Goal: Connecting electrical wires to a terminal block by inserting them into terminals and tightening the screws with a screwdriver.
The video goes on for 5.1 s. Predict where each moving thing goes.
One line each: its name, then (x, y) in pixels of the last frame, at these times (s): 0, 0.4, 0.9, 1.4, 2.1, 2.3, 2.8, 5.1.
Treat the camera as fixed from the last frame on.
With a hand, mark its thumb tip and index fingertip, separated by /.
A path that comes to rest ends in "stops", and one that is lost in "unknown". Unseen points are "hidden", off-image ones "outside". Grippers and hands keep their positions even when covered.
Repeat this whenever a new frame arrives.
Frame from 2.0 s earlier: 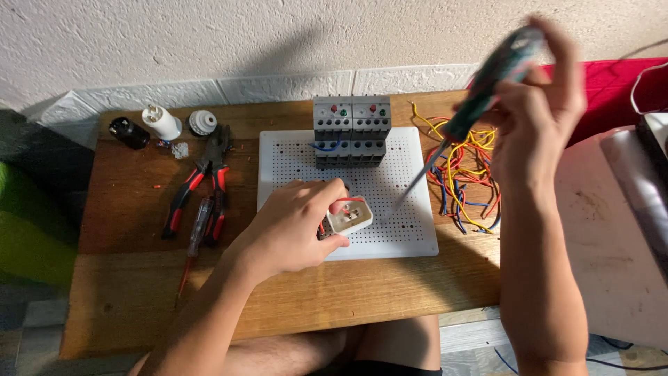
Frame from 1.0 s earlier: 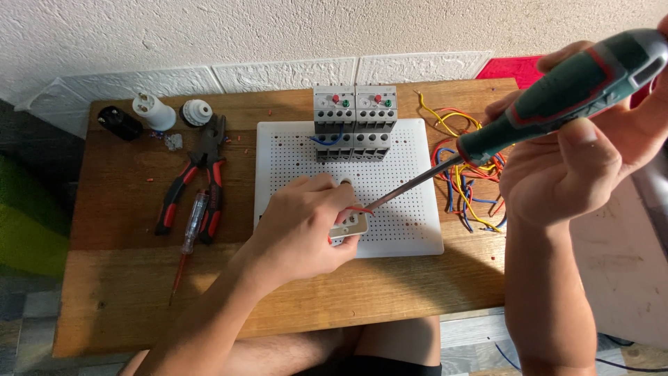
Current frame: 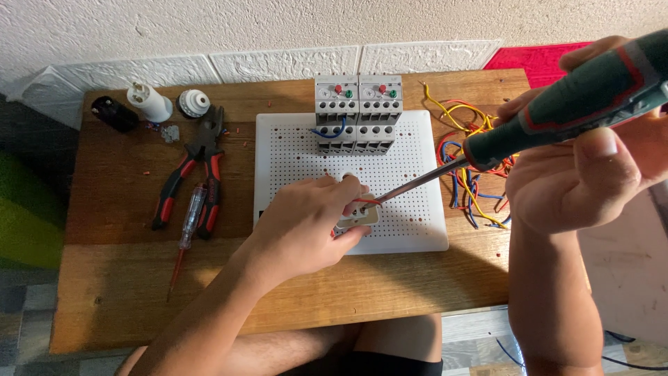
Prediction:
green and red screwdriver: (499, 143) (502, 144) (495, 138) (397, 156) (454, 139) (437, 125) (411, 115) hidden
short red wire: (360, 200) (360, 200) (366, 194) (346, 199) (344, 195) (343, 195) (338, 195) (332, 188)
left hand: (368, 234)/(356, 202) (366, 234)/(356, 203) (371, 226)/(360, 207) (359, 234)/(345, 214) (365, 229)/(351, 205) (360, 229)/(351, 207) (358, 230)/(349, 205) (338, 226)/(327, 208)
right hand: (594, 130)/(593, 85) (593, 141)/(614, 83) (570, 123)/outside (376, 99)/(380, 6) (518, 16)/(493, 12) (454, 36)/outside outside unknown

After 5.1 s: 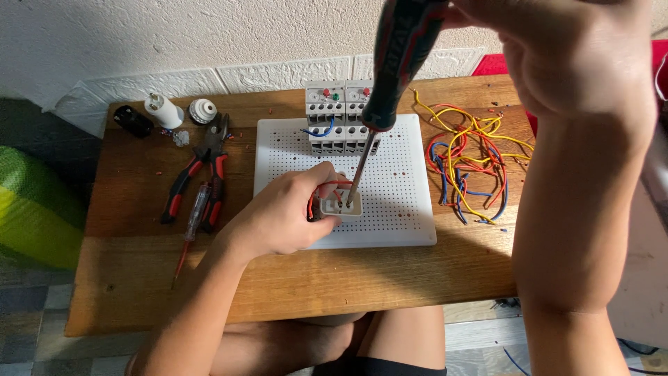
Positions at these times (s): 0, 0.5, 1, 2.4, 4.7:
green and red screwdriver: hidden hidden hidden (382, 104) (430, 84)

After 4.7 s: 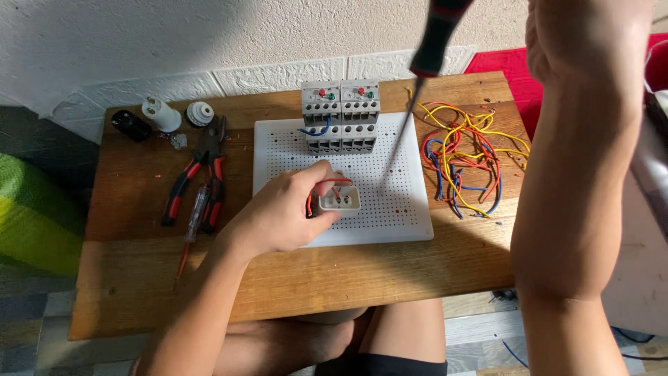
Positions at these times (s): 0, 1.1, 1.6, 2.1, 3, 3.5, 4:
green and red screwdriver: (421, 81) (364, 167) (346, 194) stops
white terminal block housing: (339, 197) (325, 176) (316, 162) (317, 158) (316, 159) (318, 158) (322, 158)
short red wire: (325, 181) (300, 163) (282, 150) (286, 147) (298, 161) (300, 161) (305, 161)
left hand: (334, 215)/(322, 200) (325, 192)/(301, 185) (322, 180)/(292, 173) (266, 148)/(278, 170) (295, 160)/(299, 165) (296, 164)/(299, 169) (298, 164)/(305, 167)
right hand: outside (362, 122)/(354, 116) (330, 179)/(321, 137) (326, 176)/(319, 138) (323, 165)/(316, 146) stops

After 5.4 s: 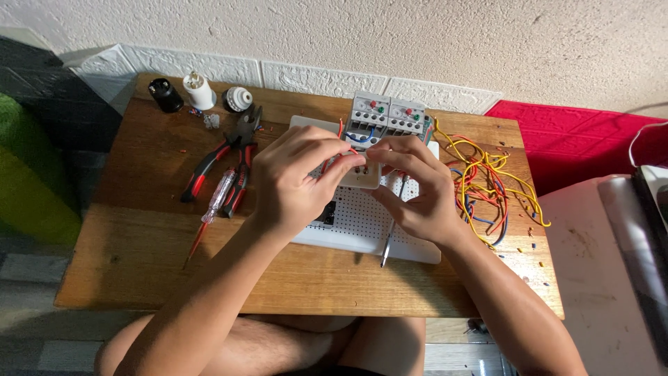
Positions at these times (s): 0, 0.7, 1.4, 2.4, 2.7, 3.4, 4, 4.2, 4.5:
green and red screwdriver: (404, 186) (404, 186) (404, 186) (404, 186) (404, 186) (428, 186) (449, 187) (478, 170) (512, 150)
white terminal block housing: (360, 173) (363, 173) (364, 166) (363, 169) (365, 181) (365, 182) (364, 183) (363, 184) (359, 194)
short red wire: (350, 153) (356, 149) (372, 144) (369, 154) (370, 165) (370, 168) (369, 168) (368, 168) (364, 179)
left hand: (361, 154)/(353, 152) (363, 157)/(359, 141) (372, 189)/(376, 134) (363, 184)/(371, 149) (363, 191)/(372, 166) (366, 195)/(369, 168) (365, 196)/(370, 169) (364, 201)/(366, 171) (359, 209)/(361, 185)
right hand: (364, 184)/(368, 154) (366, 185)/(371, 152) (372, 181)/(379, 142) (437, 130)/(440, 120) (413, 140)/(429, 113) (409, 160)/(426, 117) (432, 134)/(435, 109) (478, 121)/(479, 85) (543, 130)/(582, 69)

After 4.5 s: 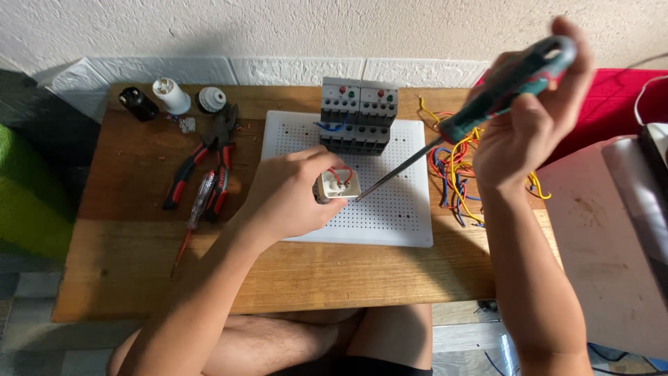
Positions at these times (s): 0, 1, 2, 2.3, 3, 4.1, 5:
green and red screwdriver: (459, 125) (460, 119) (461, 114) (461, 117) (460, 114) stops
right hand: (520, 98)/(557, 24) (541, 89)/(587, 24) (545, 91)/(605, 18) (523, 92)/(598, 24) (513, 97)/(591, 27) (524, 101)/(587, 24) (521, 86)/(591, 24)

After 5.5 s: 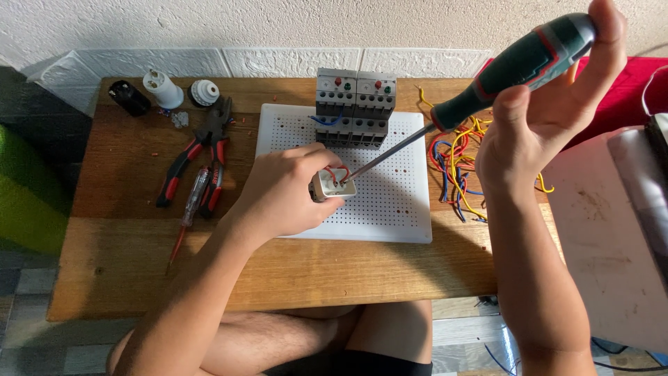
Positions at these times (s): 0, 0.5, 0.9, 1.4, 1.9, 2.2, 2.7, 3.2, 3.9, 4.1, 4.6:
right hand: (511, 91)/(604, 13) (526, 78)/(599, 7) (521, 89)/(602, 7) (531, 79)/(593, 2) (522, 79)/(590, 4) (524, 83)/outside (513, 87)/(582, 5) (529, 69)/outside (519, 94)/(585, 28) (542, 90)/(579, 11) (527, 79)/(594, 1)

